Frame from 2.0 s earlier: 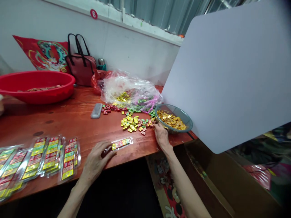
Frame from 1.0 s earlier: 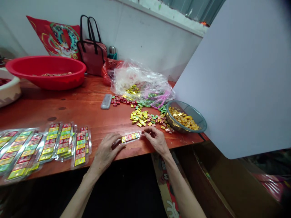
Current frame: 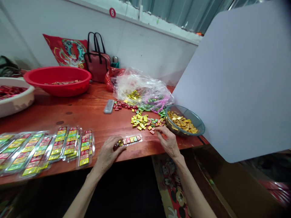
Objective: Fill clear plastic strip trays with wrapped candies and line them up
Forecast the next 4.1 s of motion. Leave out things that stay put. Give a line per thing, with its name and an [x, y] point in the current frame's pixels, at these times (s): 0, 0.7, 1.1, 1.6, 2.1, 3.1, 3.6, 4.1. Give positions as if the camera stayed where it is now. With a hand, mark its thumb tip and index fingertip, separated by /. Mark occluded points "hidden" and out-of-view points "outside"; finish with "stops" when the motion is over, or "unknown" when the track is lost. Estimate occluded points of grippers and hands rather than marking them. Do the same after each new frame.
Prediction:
red wrapped candy: hidden hidden [136, 107] [138, 112] [142, 130] [135, 139] hidden hidden
left hand: [125, 145]/[124, 140] [125, 146]/[124, 139] [125, 145]/[124, 138] [125, 146]/[124, 138] [125, 145]/[124, 139] [126, 147]/[124, 140] [88, 171]/[86, 168] [108, 170]/[105, 161]
right hand: [157, 133]/[153, 131] [137, 134]/[135, 134] [135, 107]/[134, 107] [139, 112]/[139, 112] [145, 131]/[142, 130] [138, 137]/[136, 138] [137, 138]/[135, 137] [139, 136]/[139, 135]

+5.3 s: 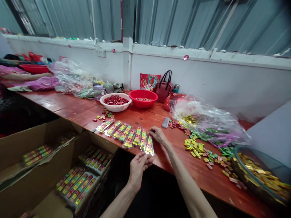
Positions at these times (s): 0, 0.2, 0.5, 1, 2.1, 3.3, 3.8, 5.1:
clear strip tray with candies: [150, 144] [148, 144] [149, 144] [146, 143] [139, 138] stops
stack of clear plastic trays: [165, 122] [165, 122] [165, 122] [165, 122] [165, 122] [158, 163] [158, 151] [155, 141]
clear plastic strip tray: hidden hidden hidden hidden hidden hidden [169, 159] [162, 132]
left hand: [147, 154]/[146, 154] [147, 155]/[145, 154] [136, 157]/[134, 155] [123, 162]/[121, 159] [137, 168]/[136, 165] [166, 171]/[164, 158] [166, 157]/[161, 146] [165, 146]/[161, 138]
right hand: [150, 132]/[149, 134] [152, 131]/[151, 131] [156, 141]/[158, 136] [146, 143]/[148, 137] [161, 125]/[165, 121] [173, 172]/[167, 167] [171, 160]/[169, 162] [163, 146]/[161, 145]

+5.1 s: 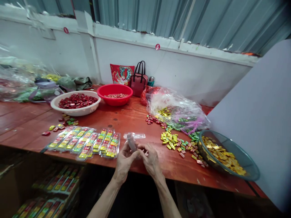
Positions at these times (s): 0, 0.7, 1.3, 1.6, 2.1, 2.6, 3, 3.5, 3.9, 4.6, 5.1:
stack of clear plastic trays: [132, 143] [132, 142] [132, 140] [128, 140] [130, 139] [130, 139] [129, 139] [127, 139] [131, 139] [128, 139] [126, 139]
left hand: [140, 152]/[136, 142] [139, 148]/[136, 140] [139, 147]/[136, 139] [136, 144]/[132, 137] [137, 144]/[133, 137] [138, 145]/[135, 138] [136, 144]/[132, 137] [135, 144]/[131, 137] [138, 146]/[135, 138] [136, 145]/[133, 138] [134, 144]/[130, 137]
right hand: [139, 150]/[137, 149] [141, 146]/[139, 145] [142, 144]/[140, 144] [146, 140]/[144, 140] [141, 143]/[141, 146] [139, 145]/[137, 146] [144, 140]/[141, 139] [143, 140]/[141, 141] [139, 144]/[136, 143] [140, 141]/[138, 141] [143, 139]/[142, 139]

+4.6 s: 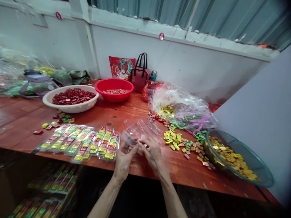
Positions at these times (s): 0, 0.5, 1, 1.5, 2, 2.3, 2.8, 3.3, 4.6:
left hand: [138, 147]/[135, 138] [136, 146]/[131, 137] [136, 146]/[131, 138] [138, 146]/[132, 136] [137, 146]/[131, 135] [138, 145]/[131, 135] [136, 145]/[130, 134] [134, 148]/[127, 136] [166, 162]/[166, 158]
right hand: [143, 142]/[140, 142] [146, 140]/[145, 139] [142, 143]/[141, 146] [140, 144]/[139, 146] [143, 142]/[140, 144] [140, 144]/[137, 145] [140, 143]/[138, 143] [142, 145]/[141, 148] [187, 173]/[182, 172]

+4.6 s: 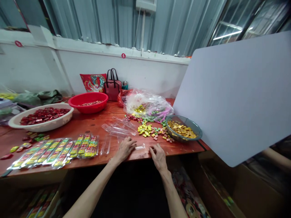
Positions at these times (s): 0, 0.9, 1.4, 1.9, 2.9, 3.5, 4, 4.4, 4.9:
yellow wrapped candy: hidden [141, 134] [142, 141] [138, 150] [134, 148] stops
pink wrapped candy: hidden hidden hidden hidden hidden hidden hidden [152, 132] [139, 145]
left hand: [136, 145]/[138, 143] [136, 151]/[136, 143] [133, 150]/[134, 143] stops
right hand: [151, 146]/[150, 148] [141, 135]/[143, 135] [142, 140]/[141, 140] [140, 147]/[138, 149] [135, 147]/[136, 147] [138, 144]/[136, 143] [154, 131]/[152, 131] [153, 131]/[152, 131] [140, 144]/[139, 145]

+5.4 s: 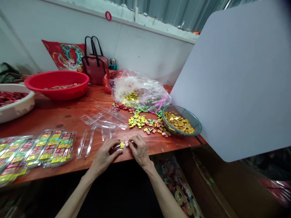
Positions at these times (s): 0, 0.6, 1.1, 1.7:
right hand: [131, 142]/[129, 143] [127, 145]/[126, 144] [135, 115]/[133, 115] [133, 114]/[132, 114]

